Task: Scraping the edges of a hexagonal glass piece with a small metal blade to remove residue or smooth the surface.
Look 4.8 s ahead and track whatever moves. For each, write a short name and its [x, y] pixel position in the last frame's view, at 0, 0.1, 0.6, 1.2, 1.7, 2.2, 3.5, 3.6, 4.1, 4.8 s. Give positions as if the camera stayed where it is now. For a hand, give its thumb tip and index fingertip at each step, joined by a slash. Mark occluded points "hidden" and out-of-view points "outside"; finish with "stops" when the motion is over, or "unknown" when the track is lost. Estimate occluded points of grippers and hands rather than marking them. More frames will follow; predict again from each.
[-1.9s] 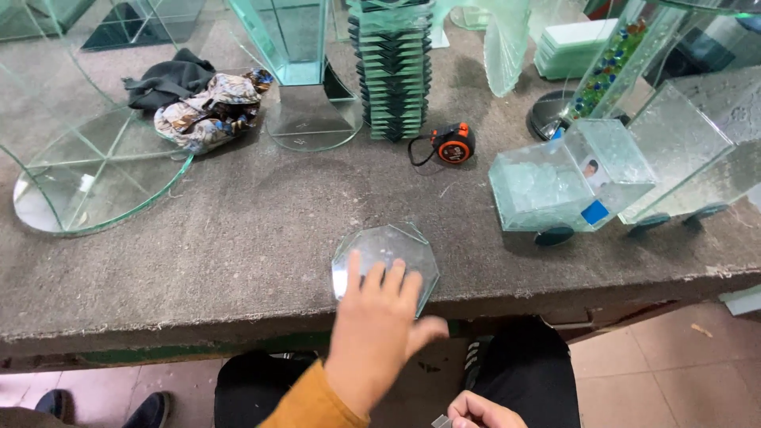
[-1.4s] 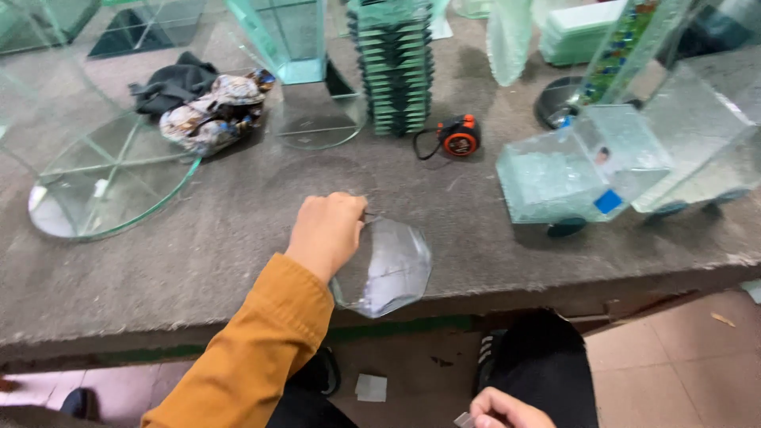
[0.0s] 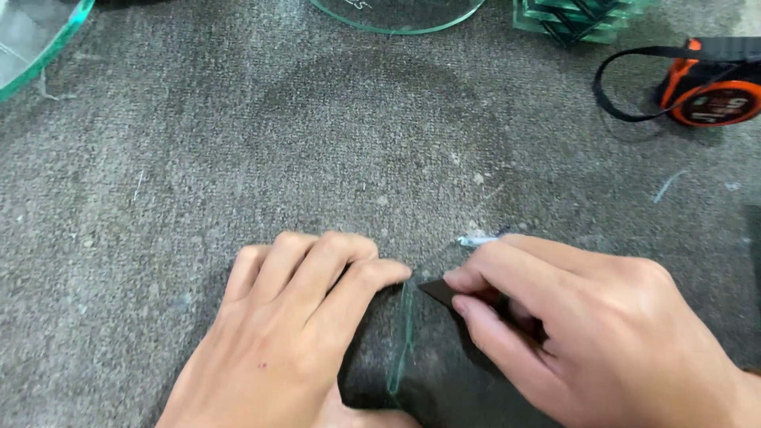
small metal blade: [442, 292] [440, 295] [438, 294] [437, 290] [436, 294] [436, 292] [434, 329] [430, 350] [430, 354] [432, 360]
left hand: [418, 421]/[396, 274] [430, 416]/[396, 280] [418, 379]/[396, 285] [430, 417]/[396, 288] [441, 420]/[396, 290] [429, 421]/[397, 290] outside/[410, 284] outside/[419, 283] outside/[420, 286] outside/[418, 286]
right hand: [471, 302]/[469, 303] [471, 299]/[464, 305] [473, 291]/[462, 303] [473, 286]/[453, 289] [469, 290]/[452, 291] [469, 283]/[452, 289] [462, 330]/[451, 332] [453, 350]/[453, 352] [459, 355]/[449, 355] [458, 351]/[462, 358]

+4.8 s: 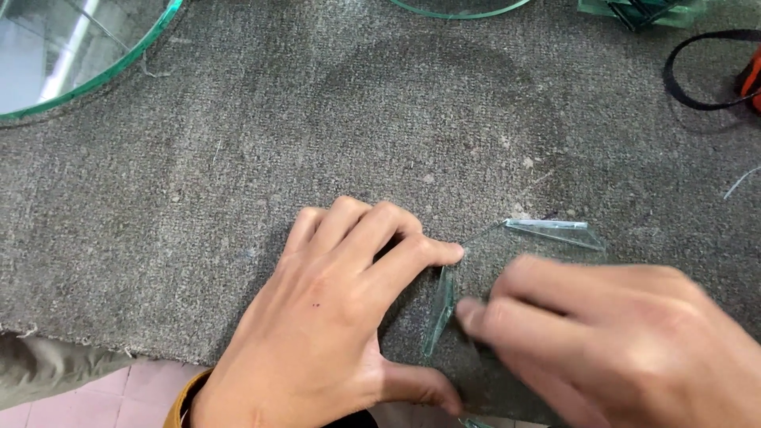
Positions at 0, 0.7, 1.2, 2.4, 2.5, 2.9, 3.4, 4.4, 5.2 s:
small metal blade: [460, 323] [459, 320] [457, 330] [456, 333] [456, 333] [456, 331] [458, 328] [468, 297] [474, 279]
right hand: [487, 317]/[490, 325] [492, 316]/[484, 323] [489, 338]/[493, 349] [480, 350]/[483, 340] [478, 364]/[483, 352] [480, 342]/[484, 339] [490, 346]/[476, 339] [489, 310]/[485, 308] [497, 289]/[488, 283]

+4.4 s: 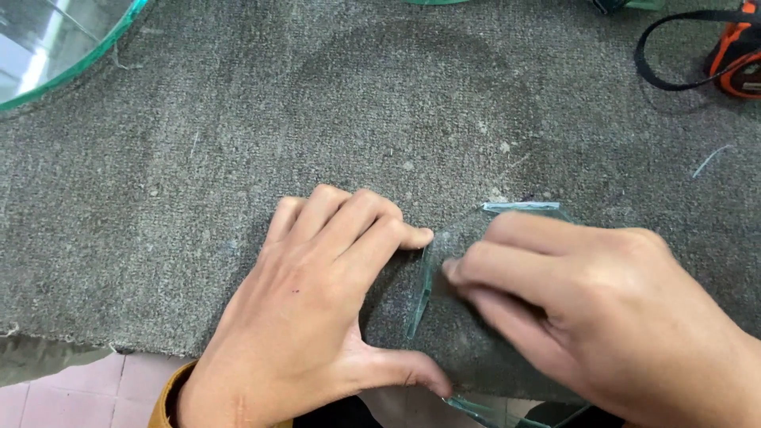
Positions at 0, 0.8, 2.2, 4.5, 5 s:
small metal blade: [446, 283] [451, 265] [474, 232] hidden hidden
left hand: [455, 398]/[420, 246] [452, 391]/[425, 239] [464, 374]/[430, 242] unknown
right hand: [466, 294]/[463, 293] [473, 273]/[465, 268] [491, 245]/[487, 232] unknown

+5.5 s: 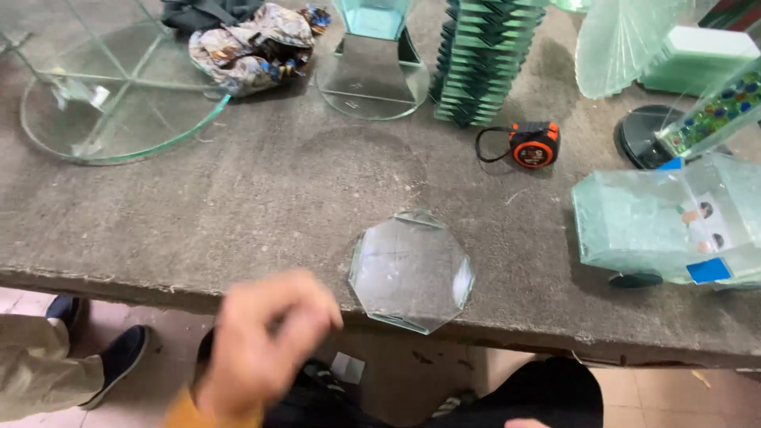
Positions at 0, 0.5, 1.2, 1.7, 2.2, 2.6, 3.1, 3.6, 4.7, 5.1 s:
small metal blade: hidden [434, 283] [374, 237] [372, 231] [372, 229] [372, 226] [368, 232] stops
left hand: [331, 300]/[337, 325] [400, 127]/[391, 145] [393, 137]/[389, 147] [393, 135]/[392, 143] [394, 133]/[393, 142] [395, 134]/[394, 143] [396, 136]/[394, 143] [397, 137]/[396, 145] [398, 133]/[400, 143] [399, 133]/[400, 141]
right hand: [539, 408]/[523, 394] [445, 287]/[439, 282] [390, 232]/[384, 233] [387, 225]/[385, 231] [386, 220]/[397, 236] [386, 222]/[386, 230] [381, 229]/[379, 229] [382, 230]/[380, 231] [381, 237]/[382, 235] [383, 239]/[386, 238]

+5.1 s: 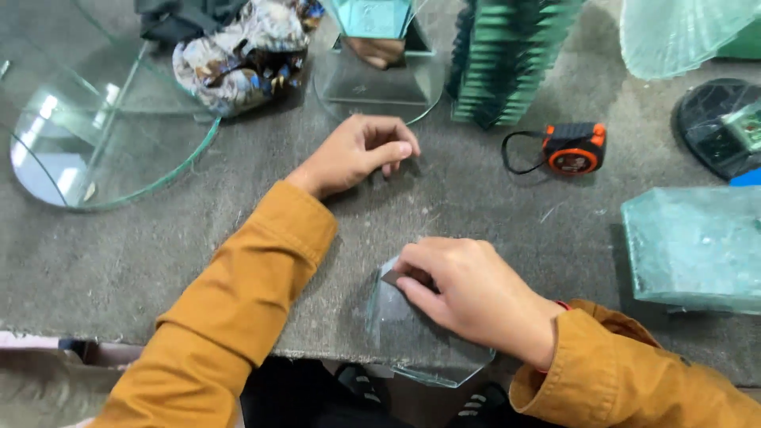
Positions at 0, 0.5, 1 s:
small metal blade: [391, 277] [402, 262] [400, 262]
left hand: [413, 150]/[415, 158] [427, 194]/[441, 165] [425, 188]/[439, 164]
right hand: [401, 283]/[405, 281] [404, 271]/[408, 262] [407, 268]/[409, 259]

